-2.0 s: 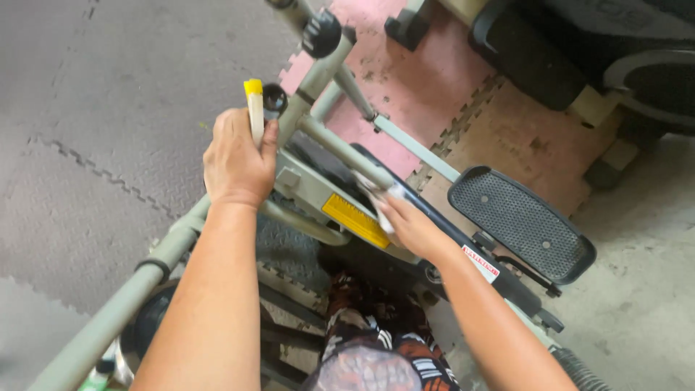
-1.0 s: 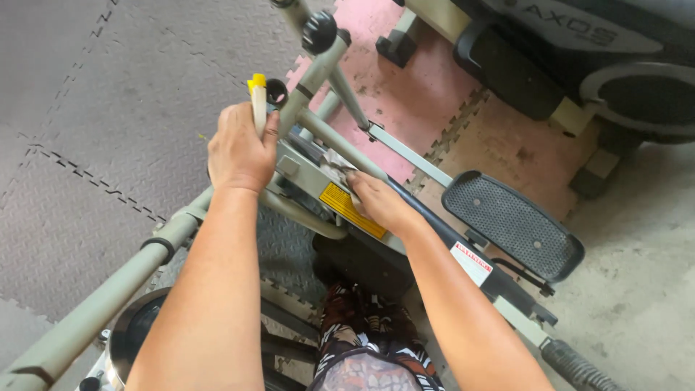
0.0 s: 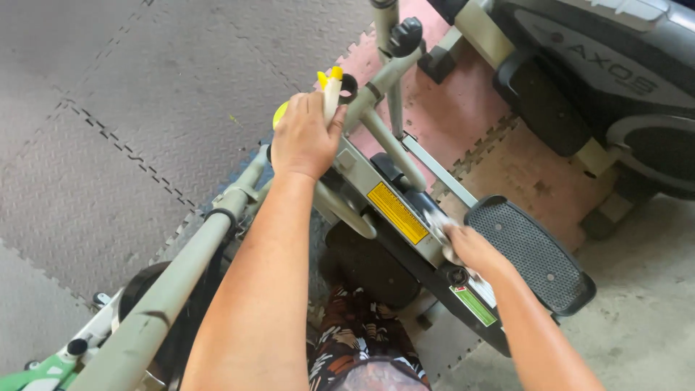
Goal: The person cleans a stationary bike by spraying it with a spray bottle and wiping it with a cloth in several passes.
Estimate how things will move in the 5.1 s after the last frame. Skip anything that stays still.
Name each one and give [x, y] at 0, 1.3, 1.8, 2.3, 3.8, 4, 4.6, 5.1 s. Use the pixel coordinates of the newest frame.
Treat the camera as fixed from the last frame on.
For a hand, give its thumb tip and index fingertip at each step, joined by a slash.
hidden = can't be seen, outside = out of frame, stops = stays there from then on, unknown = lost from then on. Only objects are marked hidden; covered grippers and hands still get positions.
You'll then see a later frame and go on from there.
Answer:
yellow and white spray bottle: [315, 106] [313, 110] [315, 108] [316, 106] [323, 107] [308, 114] [380, 294] outside
white and black cloth: [443, 234] [416, 209] [447, 231] [398, 190] [418, 283] [429, 308] [464, 329] outside
left hand: [345, 110]/[323, 103] [343, 115]/[322, 110] [342, 113]/[322, 105] [341, 111]/[321, 101] [336, 110]/[321, 105] [311, 115]/[305, 107] [373, 301]/[376, 287] outside
right hand: [443, 223]/[437, 230] [425, 207]/[418, 203] [449, 231]/[442, 236] [411, 199]/[405, 202] [447, 291]/[436, 281] [459, 312]/[447, 302] [504, 332]/[480, 314] outside

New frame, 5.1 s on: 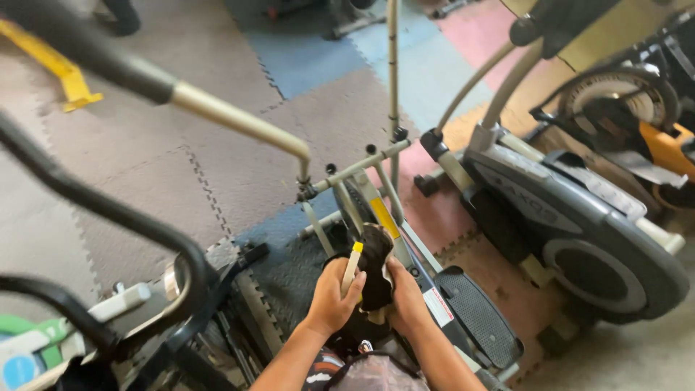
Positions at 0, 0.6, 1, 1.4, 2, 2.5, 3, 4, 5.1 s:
yellow and white spray bottle: [351, 272] [277, 314] [155, 342] outside outside outside [14, 220] [393, 305] outside
white and black cloth: [376, 269] [333, 287] [260, 240] [127, 223] [179, 232] [83, 184] [197, 248] [432, 317] outside
left hand: [361, 275]/[355, 275] [289, 321]/[281, 298] [155, 330]/[154, 322] outside outside outside [26, 202]/[8, 200] [417, 302]/[417, 291] outside
right hand: [390, 258]/[368, 260] [346, 275]/[331, 266] [263, 237]/[259, 226] [130, 261]/[111, 230] [181, 257]/[194, 212] [62, 204]/[102, 177] [187, 263]/[216, 248] [458, 325]/[451, 301] outside

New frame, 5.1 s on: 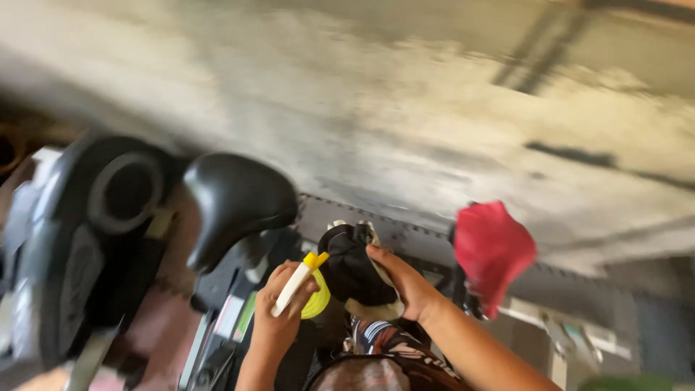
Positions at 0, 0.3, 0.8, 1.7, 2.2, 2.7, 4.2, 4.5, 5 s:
yellow and white spray bottle: [304, 289] [364, 263] [423, 246] [426, 246] [450, 235] [458, 245] [491, 196] stops
white and black cloth: [357, 268] [456, 222] [495, 222] [492, 251] [494, 248] [491, 254] [492, 238] [487, 242] [496, 240]
left hand: [315, 283]/[313, 284] [376, 259]/[370, 257] [432, 248]/[428, 239] [436, 250]/[429, 242] [460, 240]/[461, 232] [468, 249]/[465, 243] [503, 213]/[501, 198] [507, 212]/[505, 198] [500, 213]/[497, 197]
right hand: [373, 248]/[349, 259] [441, 249]/[451, 221] [472, 248]/[478, 216] [478, 278]/[477, 245] [480, 278]/[477, 243] [482, 282]/[474, 245] [482, 267]/[475, 225] [483, 267]/[476, 222] [488, 269]/[483, 220]

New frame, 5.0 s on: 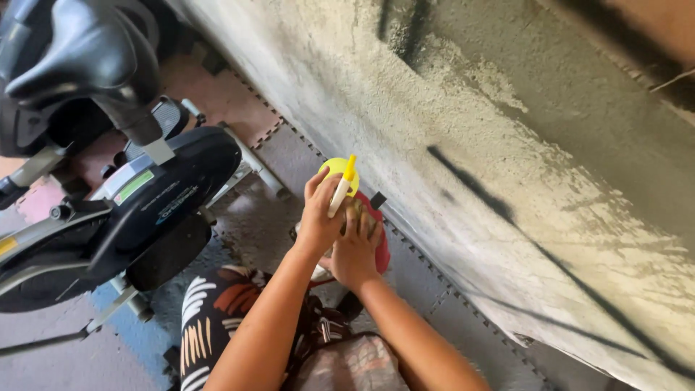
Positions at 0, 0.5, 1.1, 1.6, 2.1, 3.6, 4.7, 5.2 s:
yellow and white spray bottle: [341, 182] [340, 175] [335, 176] [287, 207] [244, 352] outside [252, 390] [261, 362]
white and black cloth: [343, 230] [343, 232] [335, 231] [325, 240] [298, 340] outside [327, 317] hidden
left hand: [346, 201]/[348, 182] [345, 197]/[346, 179] [340, 200]/[340, 181] [294, 229]/[284, 210] [253, 352]/[246, 350] outside outside/[267, 367] [264, 364]/[269, 339]
right hand: [317, 252]/[340, 202] [324, 249]/[338, 205] [320, 254]/[336, 204] [312, 259]/[320, 224] [304, 332]/[302, 305] outside [342, 303]/[328, 303] [328, 243]/[311, 242]

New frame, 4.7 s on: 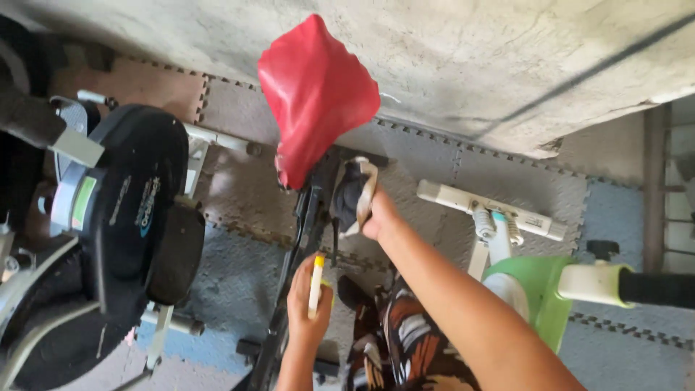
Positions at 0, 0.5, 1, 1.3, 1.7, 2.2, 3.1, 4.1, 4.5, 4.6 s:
yellow and white spray bottle: [316, 288] [311, 265] [311, 275] [282, 277] [270, 266] [253, 304] [260, 300] stops
white and black cloth: [354, 195] hidden hidden hidden [327, 231] [293, 230] [289, 273] [305, 202] [300, 216] [301, 201]
left hand: [322, 288]/[317, 258] [315, 266]/[306, 240] [315, 272]/[304, 250] [286, 271]/[272, 259] [281, 267]/[256, 255] [266, 297]/[253, 297] [274, 299]/[261, 294] stops
right hand: [361, 174]/[346, 180] [311, 124]/[295, 135] [313, 141]/[302, 150] [319, 145]/[310, 153] [323, 224]/[328, 215] [302, 242]/[295, 219] [297, 281]/[284, 269] [309, 212]/[299, 202] [310, 217]/[297, 215] [311, 205]/[296, 199]

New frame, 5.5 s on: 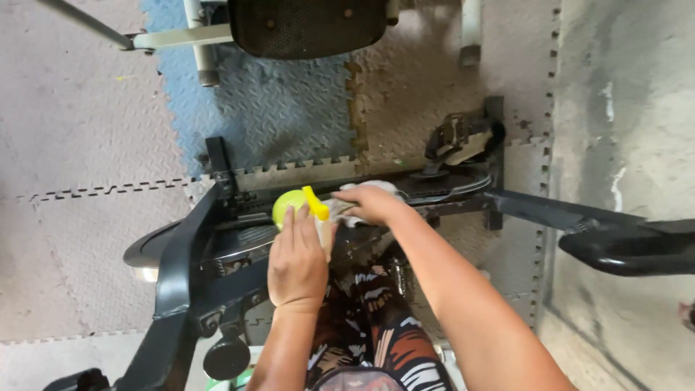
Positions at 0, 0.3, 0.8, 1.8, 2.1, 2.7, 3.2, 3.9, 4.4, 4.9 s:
yellow and white spray bottle: [303, 214] [301, 206] [301, 210] [304, 213] [307, 217] [303, 221] [314, 228] [325, 226] [319, 219] [328, 228]
white and black cloth: [367, 202] [363, 203] [357, 205] [351, 232] [390, 220] [376, 230] [305, 262] [381, 218] [394, 219] [362, 276]
left hand: [323, 226]/[305, 211] [315, 229]/[307, 208] [313, 229]/[307, 207] [327, 217]/[305, 208] [327, 218]/[307, 205] [320, 222]/[301, 213] [326, 225]/[311, 221] [337, 237]/[327, 213] [335, 234]/[326, 213] [343, 243]/[336, 218]
right hand: [344, 214]/[332, 195] [324, 215]/[311, 203] [337, 211]/[334, 201] [327, 233]/[323, 235] [380, 215]/[376, 214] [373, 225]/[385, 222] [343, 249]/[309, 230] [391, 220]/[381, 205] [399, 218]/[380, 212] [400, 283]/[385, 269]

